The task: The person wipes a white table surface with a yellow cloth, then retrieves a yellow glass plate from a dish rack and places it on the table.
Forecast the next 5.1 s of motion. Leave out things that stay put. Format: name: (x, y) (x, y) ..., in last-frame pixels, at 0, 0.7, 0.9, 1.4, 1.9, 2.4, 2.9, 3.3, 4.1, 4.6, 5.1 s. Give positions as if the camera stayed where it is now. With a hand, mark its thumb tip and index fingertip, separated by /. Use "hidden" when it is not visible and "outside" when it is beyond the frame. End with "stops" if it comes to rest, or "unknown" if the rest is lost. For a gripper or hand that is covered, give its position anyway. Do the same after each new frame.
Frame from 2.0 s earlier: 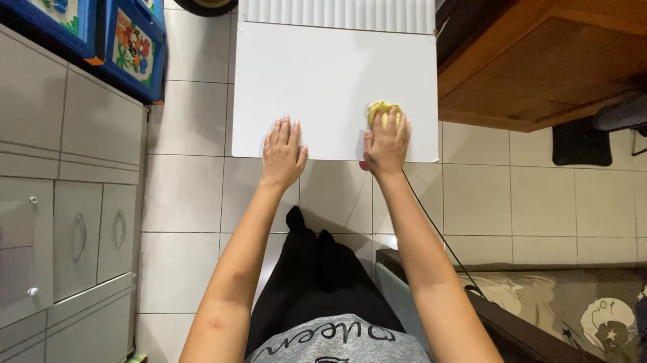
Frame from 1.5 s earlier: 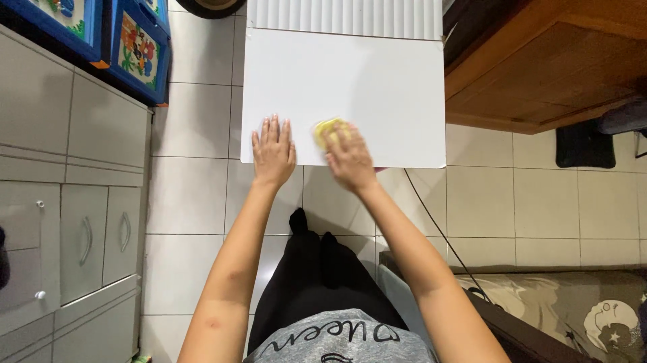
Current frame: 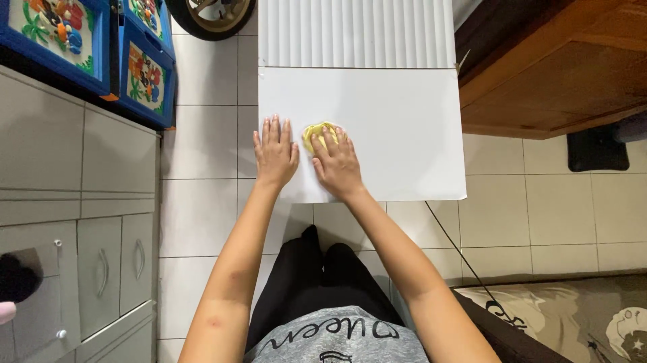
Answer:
yellow cloth: (321, 138) (359, 107) (321, 118) (387, 83) (324, 89) (372, 63) (324, 68) (335, 60) (313, 52) (260, 83) (337, 65)
left hand: (295, 146)/(288, 122) (290, 140)/(283, 115) (290, 140)/(282, 115) (289, 129)/(279, 104) (280, 120)/(274, 95) (278, 117)/(274, 93) (276, 117)/(271, 93) (275, 119)/(264, 94) (270, 122)/(255, 98) (257, 126)/(254, 101) (255, 126)/(256, 105)
right hand: (314, 159)/(312, 136) (345, 122)/(349, 103) (311, 141)/(311, 117) (368, 103)/(380, 81) (317, 111)/(314, 88) (352, 84)/(361, 62) (314, 91)/(315, 67) (320, 83)/(326, 59) (301, 75)/(304, 51) (262, 106)/(251, 84) (324, 86)/(329, 63)

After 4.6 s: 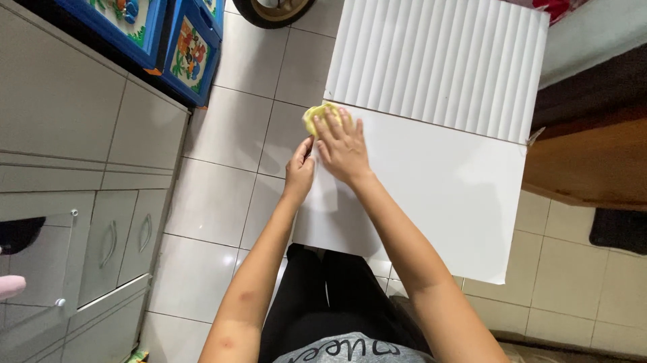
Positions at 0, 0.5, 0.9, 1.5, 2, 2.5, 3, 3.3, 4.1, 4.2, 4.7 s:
yellow cloth: (322, 119) (407, 116) (318, 134) (395, 134) (315, 155) (399, 157) (315, 172) (343, 173) (315, 202) (318, 200) (397, 203)
left hand: (310, 163)/(312, 137) (309, 166)/(315, 145) (306, 174)/(313, 152) (304, 182)/(308, 166) (302, 184)/(309, 170) (300, 194)/(306, 174) (294, 199)/(305, 184) (294, 206)/(303, 187) (292, 214)/(303, 193) (292, 222)/(306, 202) (288, 219)/(298, 197)
right hand: (319, 142)/(314, 118) (387, 133)/(398, 112) (312, 156)/(310, 132) (375, 153)/(385, 132) (306, 179)/(303, 154) (380, 173)/(388, 152) (301, 192)/(302, 170) (331, 190)/(334, 172) (298, 224)/(298, 200) (306, 223)/(306, 199) (374, 218)/(387, 198)

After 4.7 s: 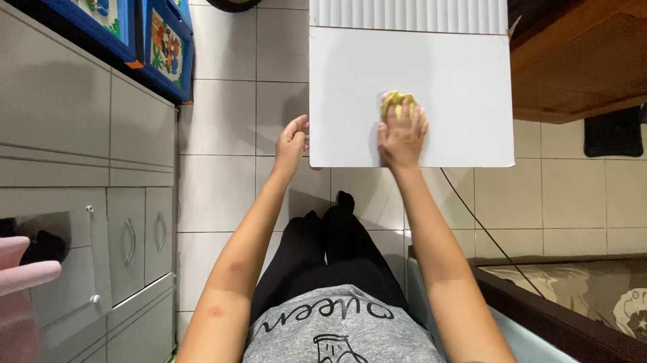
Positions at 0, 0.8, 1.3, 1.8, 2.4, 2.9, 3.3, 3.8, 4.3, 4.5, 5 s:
yellow cloth: (399, 106) (389, 124) (326, 144) (385, 144) (356, 151) (472, 143) (417, 146) (474, 137) (508, 147) (510, 153) (492, 179)
left hand: (301, 138)/(306, 117) (299, 131)/(310, 125) (299, 147)/(305, 135) (314, 157)/(311, 141) (338, 166)/(324, 144) (363, 168)/(352, 145) (372, 168)/(361, 144) (381, 167)/(372, 143) (380, 168)/(370, 145) (380, 172)/(371, 148) (380, 179)/(370, 156)
right hand: (381, 127)/(389, 105) (374, 142)/(379, 123) (313, 167)/(313, 145) (369, 164)/(375, 141) (342, 173)/(343, 150) (450, 155)/(461, 143) (398, 160)/(402, 145) (454, 150)/(462, 128) (490, 162)/(502, 144) (500, 168)/(507, 152) (491, 189)/(487, 174)

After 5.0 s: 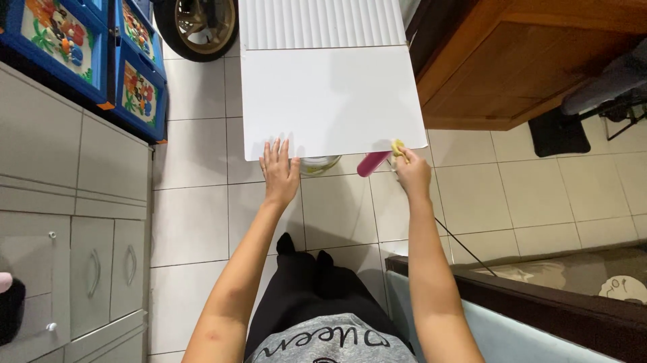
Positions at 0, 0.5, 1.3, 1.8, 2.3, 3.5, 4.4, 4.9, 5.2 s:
yellow cloth: (398, 151) (368, 151) (265, 144) (182, 178) (107, 231) outside outside outside outside
left hand: (298, 158)/(288, 140) (279, 161)/(270, 142) (203, 168)/(193, 145) (152, 198)/(133, 175) (86, 240)/(81, 244) outside outside outside outside
right hand: (398, 160)/(396, 148) (372, 153)/(366, 143) (275, 139)/(264, 129) (184, 170)/(171, 162) (101, 221)/(85, 218) outside outside outside outside

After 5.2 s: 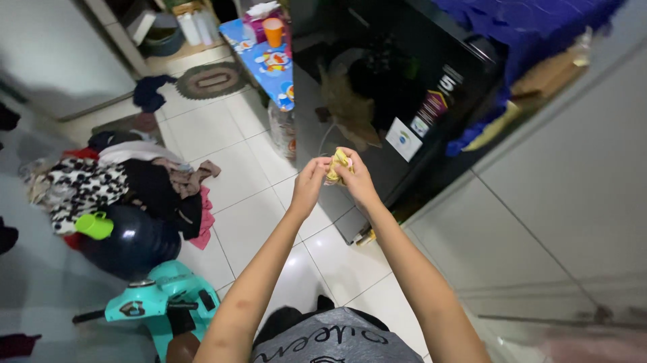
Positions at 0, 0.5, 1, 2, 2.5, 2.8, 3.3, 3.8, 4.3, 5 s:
yellow cloth: (338, 166) (307, 123) (261, 77) (246, 20) (250, 13) (252, 9) (263, 14) (271, 25) (279, 45) (284, 53)
left hand: (322, 166)/(331, 161) (300, 133)/(294, 125) (256, 80)/(256, 79) (245, 24)/(243, 23) (247, 10)/(246, 9) (250, 8)/(251, 8) (258, 9)/(262, 8) (266, 19)/(270, 21) (276, 40)/(277, 42) (281, 52)/(284, 51)
right hand: (337, 167)/(339, 149) (307, 123)/(306, 109) (261, 75)/(261, 64) (247, 16)/(247, 11) (253, 10)/(255, 9) (254, 4)/(257, 3) (267, 14)/(271, 15) (278, 25)/(276, 28) (285, 48)/(285, 51) (287, 55)/(291, 59)

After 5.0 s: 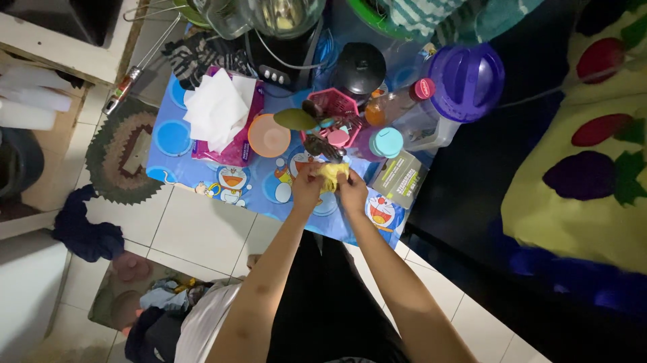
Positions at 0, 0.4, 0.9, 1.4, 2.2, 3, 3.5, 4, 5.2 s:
left hand: (324, 177)/(322, 166) (322, 181)/(321, 167) (319, 188)/(316, 171) (312, 198)/(295, 178) (271, 227)/(246, 199) (149, 266)/(103, 246) outside outside unknown
right hand: (338, 175)/(342, 170) (339, 174)/(347, 170) (341, 189)/(348, 174) (336, 200)/(337, 180) (300, 210)/(293, 187) (164, 263)/(123, 254) outside outside unknown

